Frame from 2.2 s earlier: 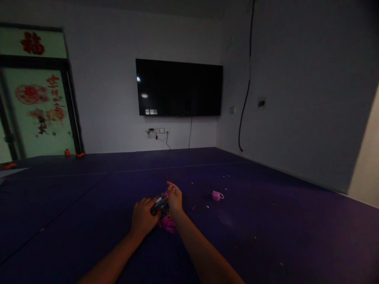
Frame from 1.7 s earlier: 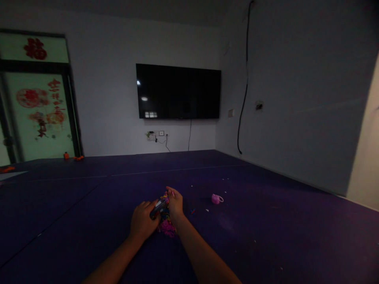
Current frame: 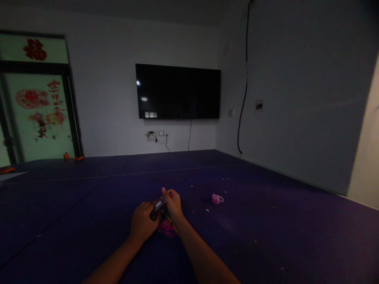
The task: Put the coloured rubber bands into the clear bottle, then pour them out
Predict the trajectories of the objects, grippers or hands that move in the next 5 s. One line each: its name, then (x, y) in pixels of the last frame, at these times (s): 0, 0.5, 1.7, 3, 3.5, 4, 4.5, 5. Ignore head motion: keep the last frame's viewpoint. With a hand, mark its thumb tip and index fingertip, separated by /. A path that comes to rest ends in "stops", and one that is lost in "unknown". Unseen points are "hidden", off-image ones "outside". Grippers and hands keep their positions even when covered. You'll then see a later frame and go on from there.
right hand: (164, 189)/(166, 198) (167, 187)/(162, 193) (167, 189)/(159, 193) (165, 187)/(162, 187) (164, 192)/(165, 184) (166, 193)/(167, 183) (166, 187)/(164, 184) (164, 189)/(162, 187)

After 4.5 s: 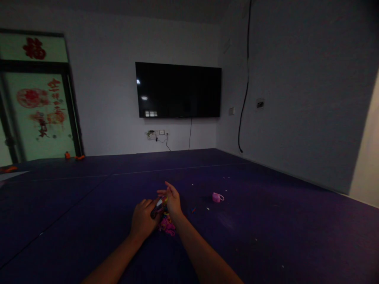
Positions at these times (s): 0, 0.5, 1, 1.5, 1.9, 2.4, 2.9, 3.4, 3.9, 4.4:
clear plastic bottle: (158, 207) (158, 207) (159, 206) (159, 206) (159, 205) (161, 208) (162, 209) (160, 205) (148, 197) (138, 194)
left hand: (159, 211)/(161, 201) (158, 211)/(161, 200) (157, 210)/(159, 200) (157, 211)/(160, 201) (156, 211)/(159, 199) (161, 213)/(163, 202) (164, 211)/(164, 201) (161, 208)/(160, 199) (153, 199)/(147, 193) (145, 196)/(141, 195)
right hand: (167, 186)/(164, 183) (165, 188)/(162, 186) (168, 183)/(161, 188) (169, 185)/(165, 183) (166, 186)/(165, 181) (174, 182)/(162, 183) (174, 180)/(166, 180) (176, 177)/(166, 179) (160, 186)/(157, 184) (164, 195)/(160, 191)

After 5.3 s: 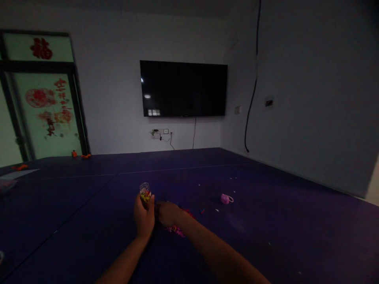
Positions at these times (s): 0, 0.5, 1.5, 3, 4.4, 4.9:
clear plastic bottle: (145, 195) (146, 195) (148, 194) (151, 194) (156, 196) (159, 197)
bunch of coloured rubber bands: (176, 222) (183, 220) (176, 222) (178, 218) hidden (173, 212)
left hand: (152, 196)/(145, 193) (153, 196)/(147, 193) (156, 197)/(150, 193) (158, 197)/(152, 194) (162, 200)/(156, 194) (164, 201)/(159, 195)
right hand: (155, 215)/(155, 214) (157, 230)/(154, 219) (171, 203)/(169, 201) (161, 225)/(159, 215) (170, 214)/(164, 212) (172, 203)/(172, 210)

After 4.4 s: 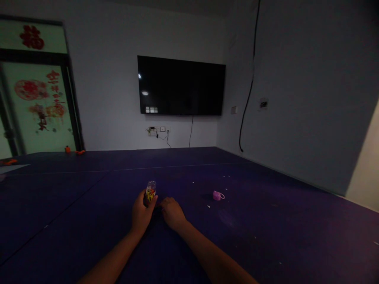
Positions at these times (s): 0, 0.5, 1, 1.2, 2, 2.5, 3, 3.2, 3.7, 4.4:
clear plastic bottle: (150, 192) (153, 194) (159, 199) (161, 202) (164, 207) stops
bunch of coloured rubber bands: hidden (166, 208) (172, 200) (174, 198) (175, 196) (175, 196) (174, 195) stops
left hand: (156, 196)/(150, 191) (158, 198)/(153, 192) (159, 204)/(158, 195) (160, 208)/(162, 196) (164, 212)/(166, 203) (163, 211)/(166, 200) stops
right hand: (164, 210)/(158, 208) (166, 199)/(166, 207) (176, 179)/(174, 185) (181, 178)/(178, 182) stops

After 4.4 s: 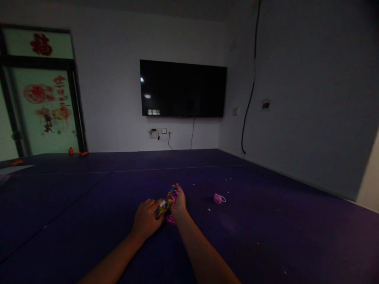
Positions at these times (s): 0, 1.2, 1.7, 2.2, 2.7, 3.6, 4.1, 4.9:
bunch of coloured rubber bands: (172, 198) (171, 200) (169, 200) (168, 202) (166, 204) (165, 209) (167, 212) (168, 212)
right hand: (177, 184)/(173, 188) (176, 181)/(171, 186) (168, 189)/(170, 185) (166, 188)/(165, 184) (168, 183)/(161, 191) (167, 189)/(162, 190) (165, 189)/(165, 184) (169, 193)/(167, 188)

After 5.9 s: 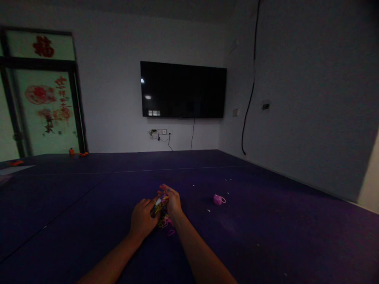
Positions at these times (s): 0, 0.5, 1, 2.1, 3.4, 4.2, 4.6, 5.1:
right hand: (165, 190)/(163, 186) (165, 187)/(159, 192) (164, 193)/(172, 178) (164, 187)/(164, 188) (164, 191)/(162, 185) (166, 191)/(160, 189) (162, 186)/(160, 190) (165, 190)/(163, 185)

